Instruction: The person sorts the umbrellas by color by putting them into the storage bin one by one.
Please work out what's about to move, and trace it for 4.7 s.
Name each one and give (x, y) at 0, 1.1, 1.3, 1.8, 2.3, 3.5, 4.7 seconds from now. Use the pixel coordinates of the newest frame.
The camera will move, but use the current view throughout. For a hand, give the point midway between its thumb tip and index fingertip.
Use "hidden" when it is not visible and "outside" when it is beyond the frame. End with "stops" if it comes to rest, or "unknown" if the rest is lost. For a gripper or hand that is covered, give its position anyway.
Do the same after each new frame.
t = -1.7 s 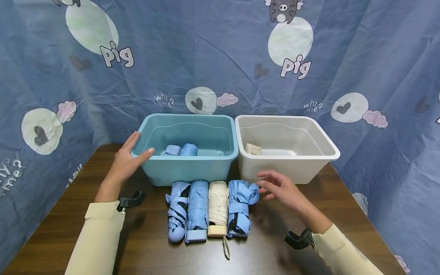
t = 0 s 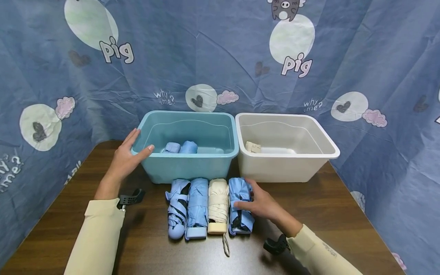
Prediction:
loosely folded blue umbrella: (240, 205) (239, 206) (239, 206) (243, 205) (246, 205) (250, 199) (233, 154)
right hand: (233, 189) (228, 190) (229, 190) (234, 191) (237, 191) (242, 185) (227, 137)

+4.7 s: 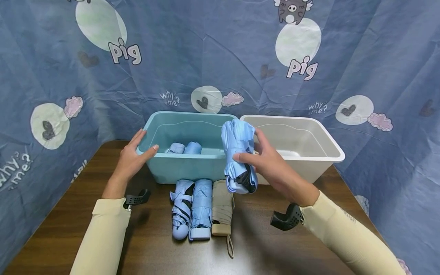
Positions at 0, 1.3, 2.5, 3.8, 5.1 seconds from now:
loosely folded blue umbrella: (239, 155) (217, 127) (216, 140) (211, 148) (212, 148)
right hand: (233, 139) (215, 118) (210, 134) (208, 132) (226, 144)

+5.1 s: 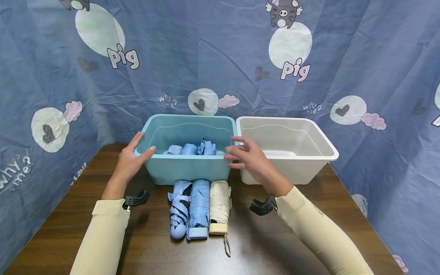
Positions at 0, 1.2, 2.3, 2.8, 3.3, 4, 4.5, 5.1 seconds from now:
folded cream umbrella: (219, 207) (219, 207) (219, 208) (219, 207) (219, 207) (226, 206) (240, 206) (264, 210)
right hand: (222, 144) (226, 187) (211, 193) (209, 196) (207, 196) (216, 195) (231, 195) (254, 197)

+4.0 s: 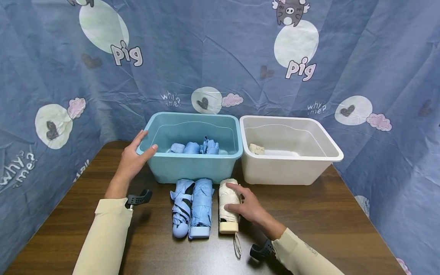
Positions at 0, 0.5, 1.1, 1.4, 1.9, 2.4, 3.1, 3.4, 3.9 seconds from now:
folded cream umbrella: (229, 205) (243, 206) (267, 210) (281, 210) (299, 195) (298, 167) (291, 136) (286, 131) (281, 135)
right hand: (219, 194) (234, 194) (257, 197) (272, 196) (290, 179) (289, 153) (284, 124) (280, 121) (276, 125)

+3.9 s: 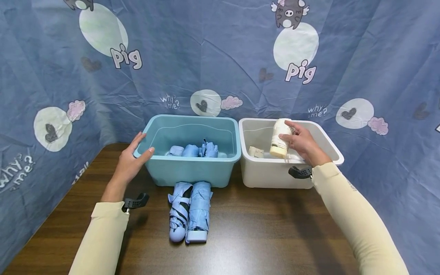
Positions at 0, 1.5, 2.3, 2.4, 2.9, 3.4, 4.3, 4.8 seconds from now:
folded cream umbrella: (280, 138) (268, 155) stops
right hand: (275, 129) (275, 139) (276, 137) (276, 136) (277, 130) (264, 134) (230, 168) (214, 183)

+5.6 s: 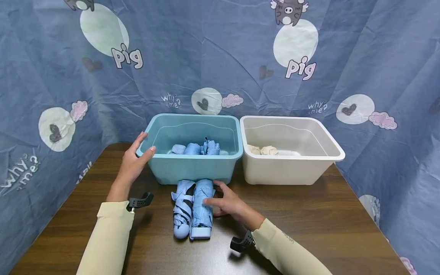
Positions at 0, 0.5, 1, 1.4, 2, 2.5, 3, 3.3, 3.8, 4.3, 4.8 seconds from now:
neatly rolled blue umbrella: (203, 209) (203, 208) (203, 208) (206, 207) (213, 210) (222, 206) (229, 201) (232, 191) (236, 158) (233, 133) (229, 130)
right hand: (202, 190) (198, 190) (199, 190) (201, 188) (208, 190) (216, 186) (223, 179) (226, 168) (229, 137) (226, 117) (221, 115)

